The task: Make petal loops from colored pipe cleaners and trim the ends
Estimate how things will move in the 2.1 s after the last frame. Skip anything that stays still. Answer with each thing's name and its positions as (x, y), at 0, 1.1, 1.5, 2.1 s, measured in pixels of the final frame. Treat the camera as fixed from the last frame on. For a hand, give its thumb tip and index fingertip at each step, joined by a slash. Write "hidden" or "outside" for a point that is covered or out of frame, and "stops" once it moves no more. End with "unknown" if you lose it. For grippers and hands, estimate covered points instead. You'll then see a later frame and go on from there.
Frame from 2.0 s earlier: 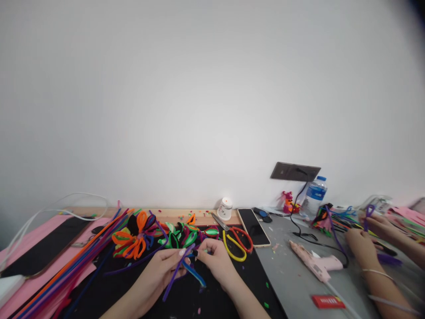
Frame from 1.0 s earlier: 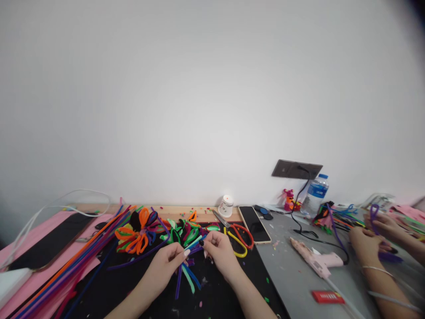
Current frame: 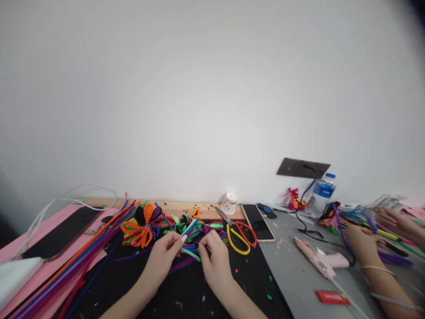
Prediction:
mint, blue and purple pipe cleaner bundle: (189, 241) (192, 249) (189, 241) (190, 240)
right hand: (203, 245)/(201, 253) (204, 240)/(207, 246) (204, 240)/(205, 245) (204, 241)/(205, 249)

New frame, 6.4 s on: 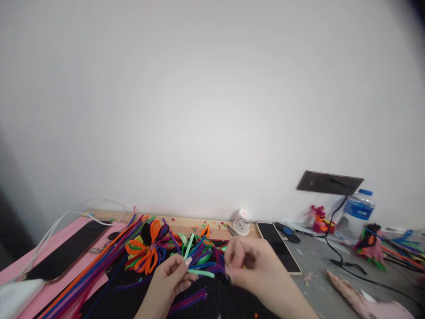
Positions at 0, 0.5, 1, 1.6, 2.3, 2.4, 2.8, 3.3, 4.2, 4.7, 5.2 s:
mint, blue and purple pipe cleaner bundle: (195, 262) (201, 263) (203, 272) (205, 281) (204, 286) (204, 287) (204, 306) outside (208, 274) (209, 275) (203, 284)
left hand: (194, 259)/(185, 269) (201, 266)/(193, 276) (209, 280)/(207, 282) (209, 289)/(208, 310) (213, 301)/outside (212, 302)/outside outside outside (201, 279)/(207, 280) (198, 282)/(204, 274) (200, 286)/(207, 277)
right hand: (226, 273)/(241, 279) (213, 263)/(218, 273) (210, 269)/(215, 275) (205, 280)/(211, 282) (204, 285)/(214, 294) (203, 287)/(212, 295) (203, 300)/(206, 307) (201, 309)/(206, 309) (218, 261)/(222, 268) (217, 263)/(220, 271) (211, 274)/(210, 283)

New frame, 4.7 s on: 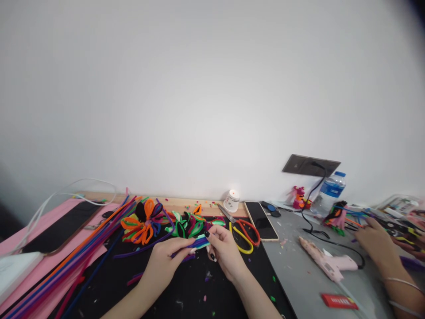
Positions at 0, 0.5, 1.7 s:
mint, blue and purple pipe cleaner bundle: (200, 242) (194, 249) (195, 252)
left hand: (190, 248)/(196, 242) (192, 250)/(198, 244) (194, 253)/(197, 265)
right hand: (207, 232)/(210, 238) (202, 241)/(201, 248) (198, 250)/(200, 250)

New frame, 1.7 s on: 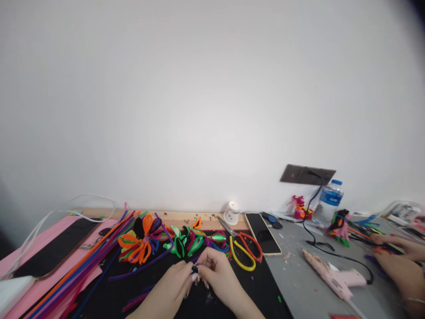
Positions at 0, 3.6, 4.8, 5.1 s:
left hand: (194, 272)/(196, 285) (187, 272)/(193, 279) (192, 268)/(195, 274) (190, 269)/(197, 273)
right hand: (197, 269)/(200, 268) (196, 258)/(206, 272) (197, 268)/(203, 270) (199, 268)/(203, 270)

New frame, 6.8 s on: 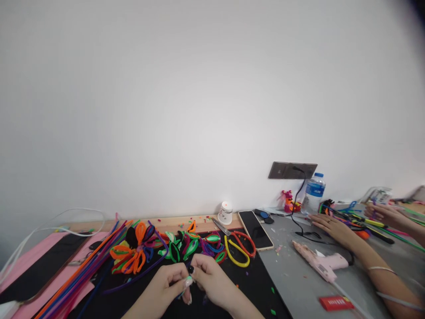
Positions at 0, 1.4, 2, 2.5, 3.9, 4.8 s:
mint, blue and purple pipe cleaner bundle: (188, 282) (192, 271) (183, 292) (181, 293) (190, 271) (176, 302)
left hand: (193, 278)/(189, 291) (192, 271)/(193, 286) (195, 272)/(194, 284) (194, 272)/(191, 287) (181, 277)/(193, 277) (188, 286)/(185, 306)
right hand: (189, 269)/(198, 277) (192, 262)/(199, 271) (190, 263)/(197, 274) (190, 267)/(197, 276) (195, 264)/(198, 275) (192, 288)/(191, 300)

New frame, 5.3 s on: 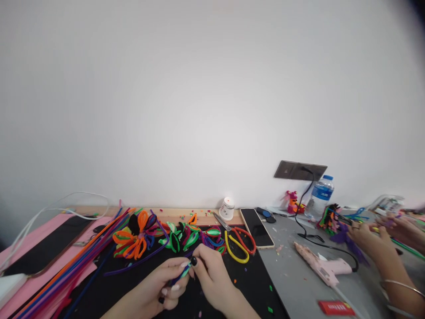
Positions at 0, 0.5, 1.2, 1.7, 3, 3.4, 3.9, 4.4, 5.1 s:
mint, blue and purple pipe cleaner bundle: (181, 276) (178, 263) (180, 255) (173, 247) (172, 246) (173, 249) (174, 249) (172, 246) (176, 249)
scissors with yellow and red handles: (234, 238) (234, 238) (236, 238) (214, 252) (205, 263) (206, 264) (207, 265) (205, 262) (208, 267)
left hand: (189, 262)/(191, 273) (186, 248)/(184, 262) (184, 245)/(183, 252) (175, 239)/(177, 243) (178, 245)/(179, 253) (179, 246)/(178, 256) (179, 247)/(178, 258) (175, 245)/(176, 254) (178, 249)/(180, 258)
right hand: (196, 258)/(196, 273) (241, 244)/(234, 236) (240, 245)/(241, 242) (211, 257)/(218, 253) (200, 271)/(209, 261) (199, 272)/(211, 265) (214, 266)/(212, 268) (196, 281)/(208, 260) (205, 266)/(211, 265)

